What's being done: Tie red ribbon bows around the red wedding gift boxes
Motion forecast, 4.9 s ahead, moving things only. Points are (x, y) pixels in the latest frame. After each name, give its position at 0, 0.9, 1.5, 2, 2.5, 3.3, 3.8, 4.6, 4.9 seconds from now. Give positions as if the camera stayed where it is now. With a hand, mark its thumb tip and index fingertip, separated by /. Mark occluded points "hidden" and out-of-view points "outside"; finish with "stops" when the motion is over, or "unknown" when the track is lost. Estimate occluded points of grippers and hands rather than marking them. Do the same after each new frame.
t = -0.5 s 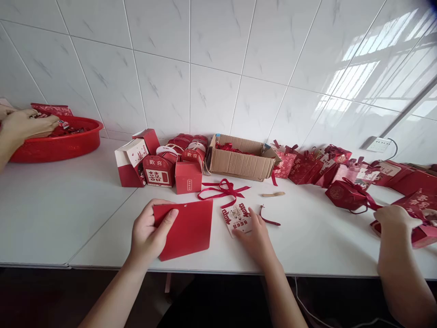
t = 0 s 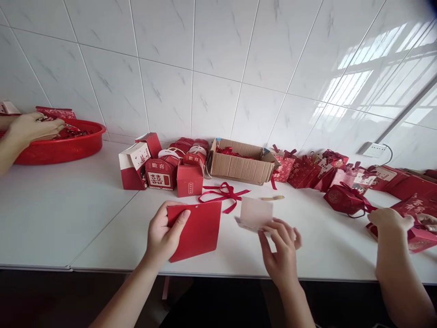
red gift box: (196, 231) (214, 240) (214, 237) (217, 238) (218, 237) (219, 235) (219, 235) (262, 319) (261, 317)
white illustrated wedding card: (255, 214) (221, 211) (217, 219) (220, 220) (222, 219) (223, 218) (223, 217) (252, 306) (250, 304)
short dark red strap: (270, 225) (270, 225) (270, 225) (270, 225) (270, 225) (262, 223) (258, 221) (266, 291) (258, 283)
left hand: (187, 211)/(183, 210) (203, 207)/(210, 203) (213, 207)/(211, 204) (216, 205)/(211, 202) (217, 206)/(211, 203) (218, 207)/(210, 204) (218, 207)/(211, 203) (242, 313)/(236, 309) (242, 312)/(239, 311)
right hand: (263, 233)/(258, 231) (237, 190)/(234, 185) (220, 190)/(229, 200) (230, 199)/(232, 203) (232, 199)/(233, 204) (254, 206)/(260, 207) (259, 209)/(256, 210) (271, 278)/(267, 286) (272, 285)/(265, 297)

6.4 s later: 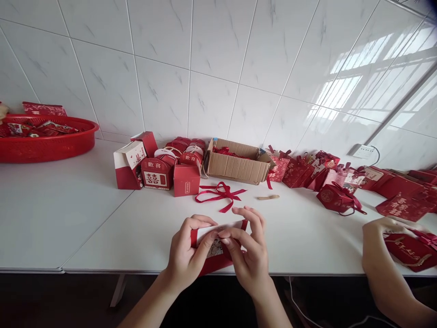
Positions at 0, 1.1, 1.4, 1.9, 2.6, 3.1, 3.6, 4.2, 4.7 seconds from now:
red gift box: (216, 255) (216, 255) (222, 258) (221, 257) (231, 264) (227, 264) (223, 263) (219, 253) (227, 177)
white illustrated wedding card: (214, 242) (218, 244) (222, 255) (222, 249) (220, 272) (219, 268) (218, 265) (226, 241) hidden
short dark red strap: hidden hidden (228, 273) (229, 259) (258, 240) (255, 258) (254, 253) (249, 224) (242, 181)
left hand: (211, 231)/(209, 229) (221, 253)/(206, 251) (223, 261)/(206, 264) (223, 244)/(208, 246) (226, 272)/(210, 272) (228, 269)/(213, 266) (229, 267)/(216, 265) (229, 227)/(220, 226) (229, 182)/(230, 183)
right hand: (229, 236)/(221, 237) (226, 243)/(238, 230) (239, 258)/(248, 251) (232, 273)/(231, 275) (269, 236)/(267, 225) (246, 253)/(238, 249) (244, 248)/(236, 250) (245, 222)/(237, 222) (258, 171)/(240, 180)

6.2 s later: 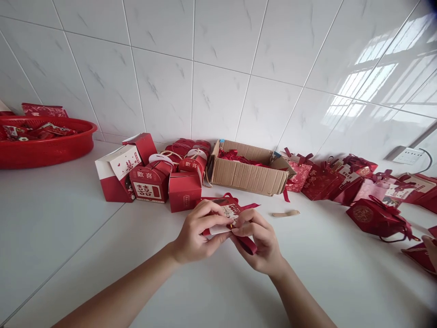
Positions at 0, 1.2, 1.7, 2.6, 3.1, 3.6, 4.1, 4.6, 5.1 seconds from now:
red gift box: (224, 214) (222, 214) (222, 214) (222, 226) (262, 200) (295, 200) (321, 200) stops
white illustrated wedding card: (220, 231) hidden hidden (226, 225) (268, 185) (306, 188) (338, 192) stops
short dark red strap: (247, 243) (247, 238) (247, 240) (240, 213) hidden hidden hidden hidden hidden
cardboard box of ribbons: (250, 171) (250, 171) (250, 171) (250, 171) (250, 171) (250, 171) (250, 171) (254, 166) (259, 167)
pair of white illustrated wedding cards: hidden hidden hidden hidden hidden hidden hidden (244, 161) (252, 164)
left hand: (230, 230)/(236, 223) (226, 230)/(232, 229) (227, 230)/(230, 228) (224, 217)/(224, 213) (206, 202)/(207, 195) (218, 211)/(220, 213) (231, 229)/(233, 231) (230, 229)/(234, 224) (244, 169)/(249, 161)
right hand: (235, 237)/(237, 240) (234, 237)/(228, 222) (231, 237)/(231, 233) (233, 231)/(248, 201) (278, 202)/(271, 200) unknown

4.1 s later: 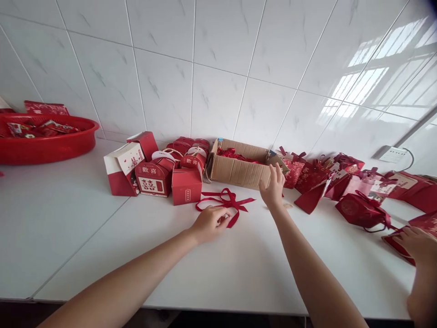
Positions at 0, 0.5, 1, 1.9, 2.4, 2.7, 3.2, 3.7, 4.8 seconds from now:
cardboard box of ribbons: (246, 168) (253, 162) (264, 163) (263, 165) (263, 163) (261, 164) (260, 162) stops
pair of white illustrated wedding cards: hidden (240, 158) (248, 161) (250, 124) (233, 201) (223, 215) (232, 242) stops
left hand: (228, 219)/(231, 221) (228, 219)/(232, 214) (241, 165)/(245, 158) (248, 122)/(243, 124) (243, 189)/(236, 187) (237, 202)/(232, 199) (268, 184)/(258, 180) (249, 169)/(243, 168) (247, 172)/(238, 173)
right hand: (264, 181)/(268, 166) (252, 190)/(249, 179) (251, 194)/(247, 189) (251, 192)/(247, 187) (251, 191)/(248, 187) (250, 191)/(247, 186) (248, 191)/(246, 188) (248, 190)/(245, 185) (252, 191)/(245, 185)

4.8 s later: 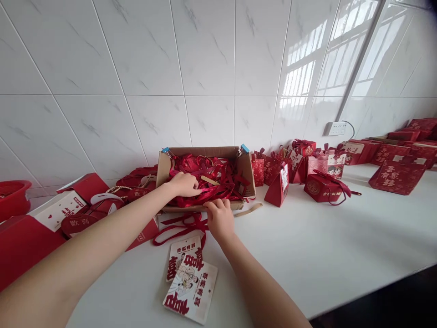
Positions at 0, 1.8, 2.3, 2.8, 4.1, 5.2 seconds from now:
cardboard box of ribbons: (206, 178) (206, 181) (206, 184) (196, 184) stops
white illustrated wedding card: hidden (179, 148) (177, 176) (196, 211) (223, 216) (203, 234)
short tan strap: (210, 180) (185, 136) (178, 185) (204, 223) stops
red gift box: (27, 248) (27, 248) (27, 248) (27, 248) outside (146, 264)
left hand: (203, 190)/(195, 193) (173, 149)/(170, 144) (172, 188)/(172, 180) (172, 227)/(170, 218) outside (147, 231)/(153, 227)
right hand: (211, 209)/(203, 204) (213, 212)/(206, 197) (209, 205)/(208, 194) (206, 210)/(206, 218) (231, 212)/(240, 203) (171, 225)/(177, 221)

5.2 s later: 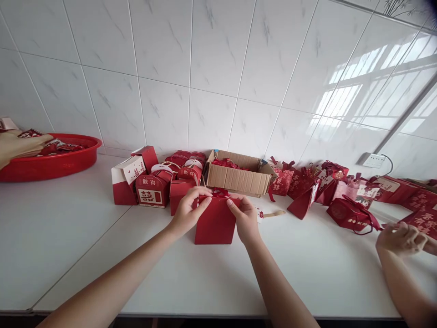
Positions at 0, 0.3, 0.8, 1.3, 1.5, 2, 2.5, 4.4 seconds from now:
white illustrated wedding card: (259, 214) (259, 214) (252, 208) (251, 186) (230, 217) (220, 231) (220, 227) (217, 225)
red gift box: (216, 220) (215, 218) (214, 215) (221, 232) (216, 239) (212, 244) (212, 244) (212, 234)
short tan strap: (274, 214) (274, 214) (274, 214) (274, 214) (274, 214) (274, 214) (274, 214) (289, 226)
left hand: (211, 198)/(212, 197) (209, 199)/(209, 193) (204, 201)/(202, 202) (212, 213)/(214, 212) (211, 213)/(214, 210) (204, 210)/(213, 210) (214, 214)/(215, 203) (213, 214)/(210, 216)
right hand: (229, 199)/(230, 198) (225, 198)/(229, 203) (255, 213)/(254, 196) (258, 199)/(253, 192) (243, 232)/(232, 226) (231, 219)/(234, 203) (228, 220)/(230, 216) (291, 192)/(292, 187)

